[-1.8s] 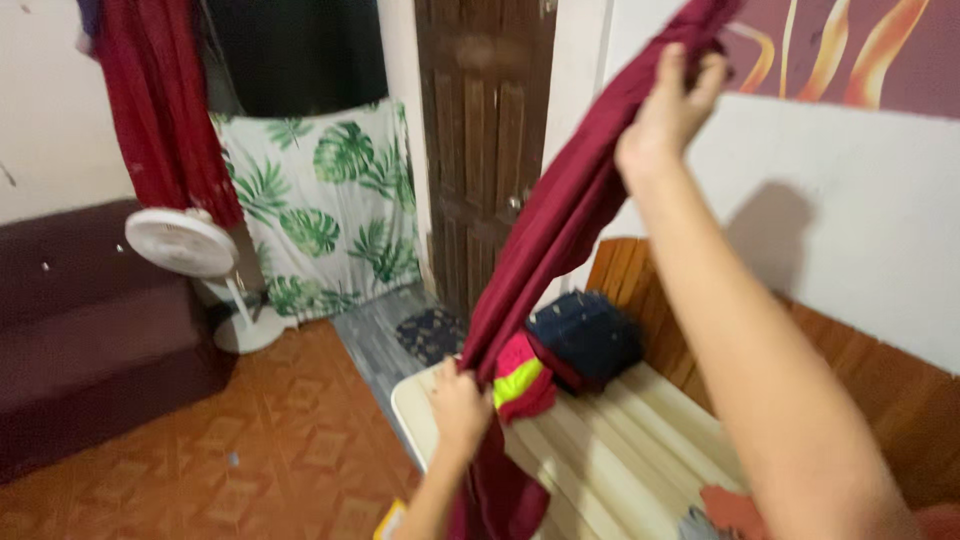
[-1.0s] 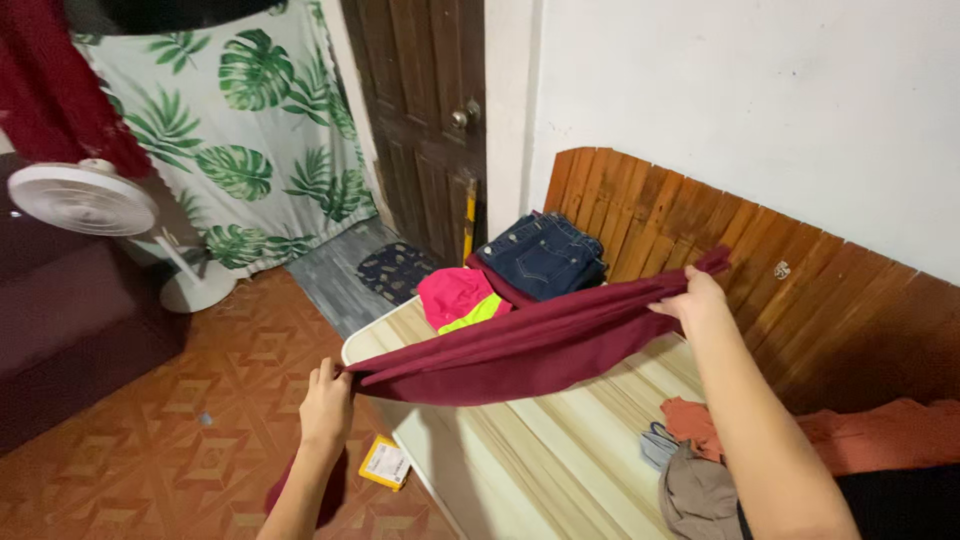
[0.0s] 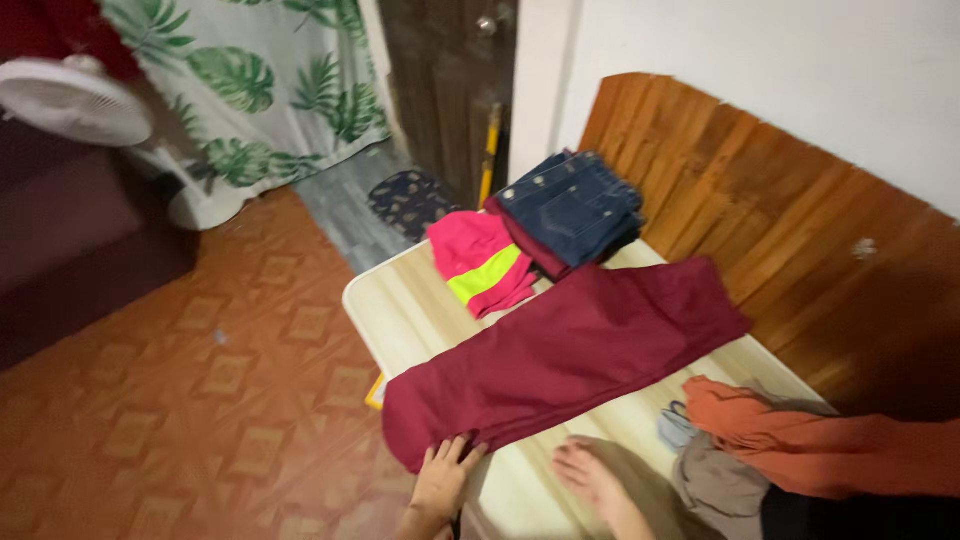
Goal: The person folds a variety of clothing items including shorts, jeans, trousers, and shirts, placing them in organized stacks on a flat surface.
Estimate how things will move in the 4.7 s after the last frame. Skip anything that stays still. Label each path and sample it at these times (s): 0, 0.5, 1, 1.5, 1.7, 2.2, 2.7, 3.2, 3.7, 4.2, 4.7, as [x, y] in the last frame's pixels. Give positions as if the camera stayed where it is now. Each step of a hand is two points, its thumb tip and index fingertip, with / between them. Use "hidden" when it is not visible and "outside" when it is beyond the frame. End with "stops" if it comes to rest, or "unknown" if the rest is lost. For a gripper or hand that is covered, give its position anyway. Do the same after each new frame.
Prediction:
maroon trousers: [547, 357] [559, 356] [555, 353] [545, 362] [546, 362] [526, 352] [579, 344] [578, 335] stops
left hand: [460, 480]/[483, 442] [417, 496]/[414, 480] [414, 458]/[453, 451] [347, 484]/[356, 462] [318, 474]/[333, 455] [285, 403]/[296, 387] [449, 362]/[438, 331] [431, 376]/[440, 364] [436, 393]/[422, 385] [465, 386]/[445, 387] [510, 418]/[484, 357]
right hand: [578, 447]/[572, 441] [481, 442]/[481, 453] [472, 415]/[470, 424] [476, 416]/[464, 420] [478, 425]/[465, 437] [530, 402]/[542, 387] [485, 328]/[478, 333] [490, 335]/[481, 335] [561, 327]/[563, 325] [588, 328]/[601, 315] [578, 362]/[601, 353]

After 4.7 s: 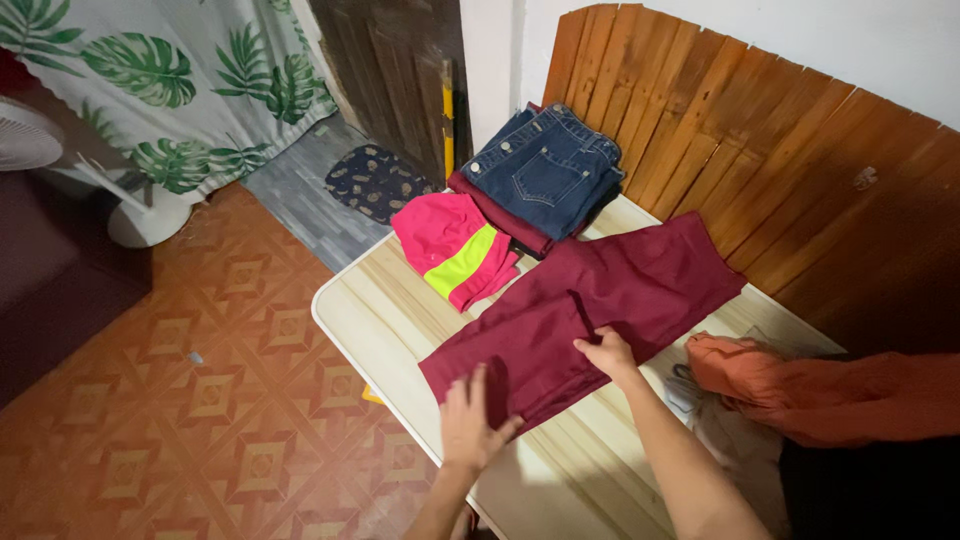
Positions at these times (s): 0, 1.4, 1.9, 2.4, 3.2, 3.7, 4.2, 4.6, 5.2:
maroon trousers: [573, 318] [556, 344] [512, 387] [541, 377] [536, 375] [475, 420] [538, 405] [561, 407] [551, 398]
left hand: [514, 424]/[477, 362] [427, 452]/[415, 434] [349, 456]/[352, 440] [557, 401]/[498, 348] [447, 416]/[436, 400] [374, 425]/[370, 397] [539, 378]/[494, 351] [545, 406]/[503, 363] [501, 390]/[491, 390]
right hand: [577, 342]/[599, 328] [567, 394]/[573, 377] [585, 419]/[579, 407] [603, 430]/[593, 419] [455, 459]/[480, 405] [511, 436]/[509, 398] [585, 377]/[573, 372] [606, 381]/[612, 371] [595, 370]/[608, 364]

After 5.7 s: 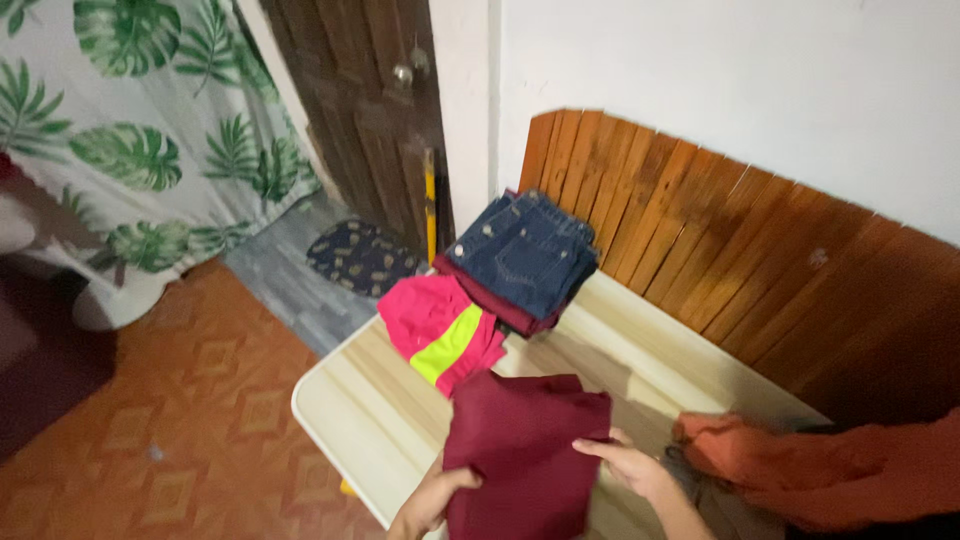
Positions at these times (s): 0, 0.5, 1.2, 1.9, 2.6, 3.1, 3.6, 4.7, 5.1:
maroon trousers: [522, 455] [523, 455] [540, 431] [519, 228] [513, 238] stops
black shorts: outside outside outside outside outside outside outside [833, 502] [626, 489]
left hand: [472, 469]/[484, 444] [489, 524]/[502, 500] [503, 423]/[505, 417] [458, 223]/[444, 215] [475, 275]/[465, 267] [571, 295]/[574, 293] [763, 483]/[763, 474] outside [567, 511]/[586, 493]
right hand: [579, 443]/[570, 425] [614, 438]/[613, 425] [587, 433]/[590, 436] [564, 244]/[574, 250] [585, 276]/[589, 271] [743, 328]/[733, 317] outside outside outside

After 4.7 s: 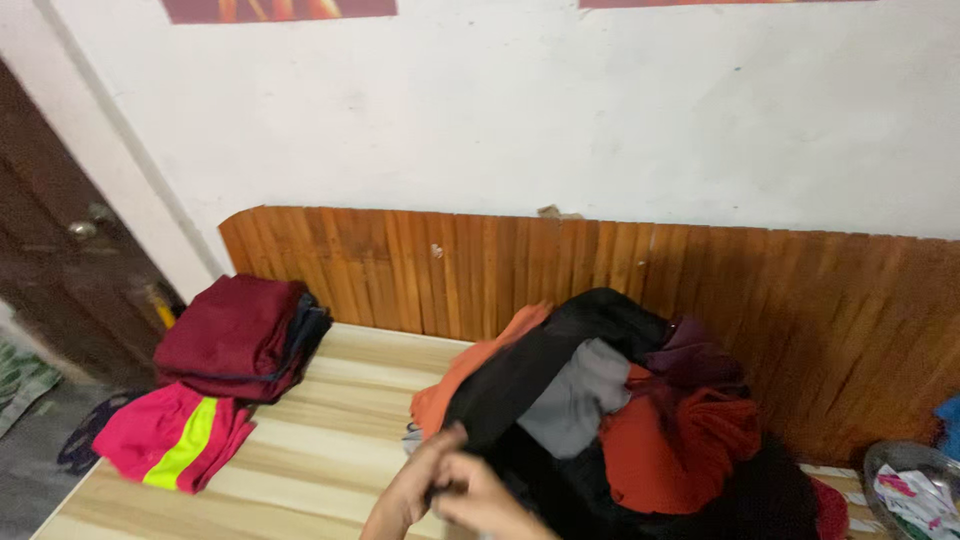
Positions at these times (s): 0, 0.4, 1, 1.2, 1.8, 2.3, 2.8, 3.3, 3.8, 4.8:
black shorts: [510, 382] [401, 463] [325, 516] [329, 514] outside [299, 495] [277, 499] [255, 527] [308, 485] [335, 475]
left hand: [447, 429]/[456, 441] [331, 493]/[346, 472] outside outside [358, 509]/[350, 498] [325, 442]/[328, 454] [212, 426]/[247, 400] [198, 449]/[235, 440] [268, 463]/[252, 459] [291, 464]/[310, 461]
right hand: [439, 489]/[438, 474] [472, 478]/[463, 475] [453, 405]/[461, 388] [409, 447]/[409, 455] [397, 526]/[400, 506] [345, 439]/[354, 399] [177, 439]/[195, 386] [206, 485]/[194, 438] [362, 423]/[347, 413] [356, 416]/[356, 385]

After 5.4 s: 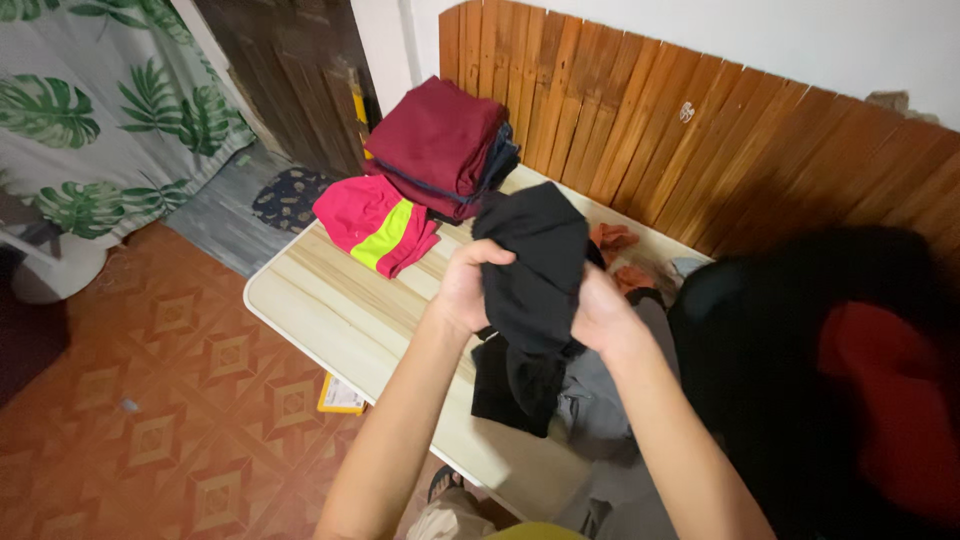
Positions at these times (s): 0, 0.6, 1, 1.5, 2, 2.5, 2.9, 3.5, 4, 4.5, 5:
black shorts: [530, 293] [510, 299] [546, 331] [502, 279] [539, 299] [485, 376] [524, 349] [510, 355] [481, 317] [498, 234] [455, 171]
left hand: [504, 253]/[550, 238] [420, 212]/[461, 219] [496, 311]/[463, 287] [503, 334]/[503, 350] [393, 352]/[418, 336] [393, 296]/[440, 293] [473, 278]/[540, 294] [424, 276]/[479, 293] [368, 232]/[402, 247] [368, 127]/[352, 138] outside
right hand: [560, 255]/[537, 253] [593, 240]/[556, 242] [577, 186]/[548, 193] [586, 185]/[548, 153] [741, 237]/[682, 213] [587, 354]/[571, 351] [522, 322]/[503, 322] [558, 344]/[534, 342] [665, 271]/[649, 251] [705, 140]/[715, 118] outside

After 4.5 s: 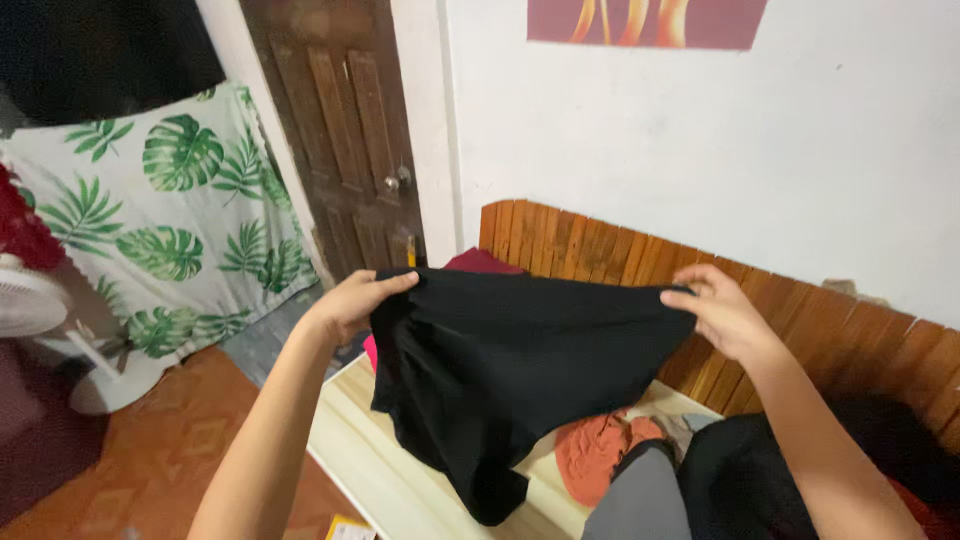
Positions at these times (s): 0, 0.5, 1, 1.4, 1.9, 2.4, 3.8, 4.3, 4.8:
black shorts: [502, 360] [471, 309] [548, 300] [574, 237] [506, 345] [482, 318] [470, 444] [450, 445] [452, 458]
left hand: [412, 275]/[398, 282] [498, 128]/[506, 154] [553, 103]/[548, 114] [514, 123]/[506, 114] [385, 203]/[378, 190] [359, 268]/[343, 268] [362, 405]/[354, 393] [331, 446]/[306, 435] [313, 520]/[297, 514]
right hand: [664, 296]/[671, 280] [677, 176]/[674, 170] [529, 213]/[532, 219] [562, 235]/[583, 208] [612, 246]/[608, 225] [581, 231]/[569, 223] [504, 343]/[503, 329] [491, 362]/[489, 351] [534, 429]/[529, 421]

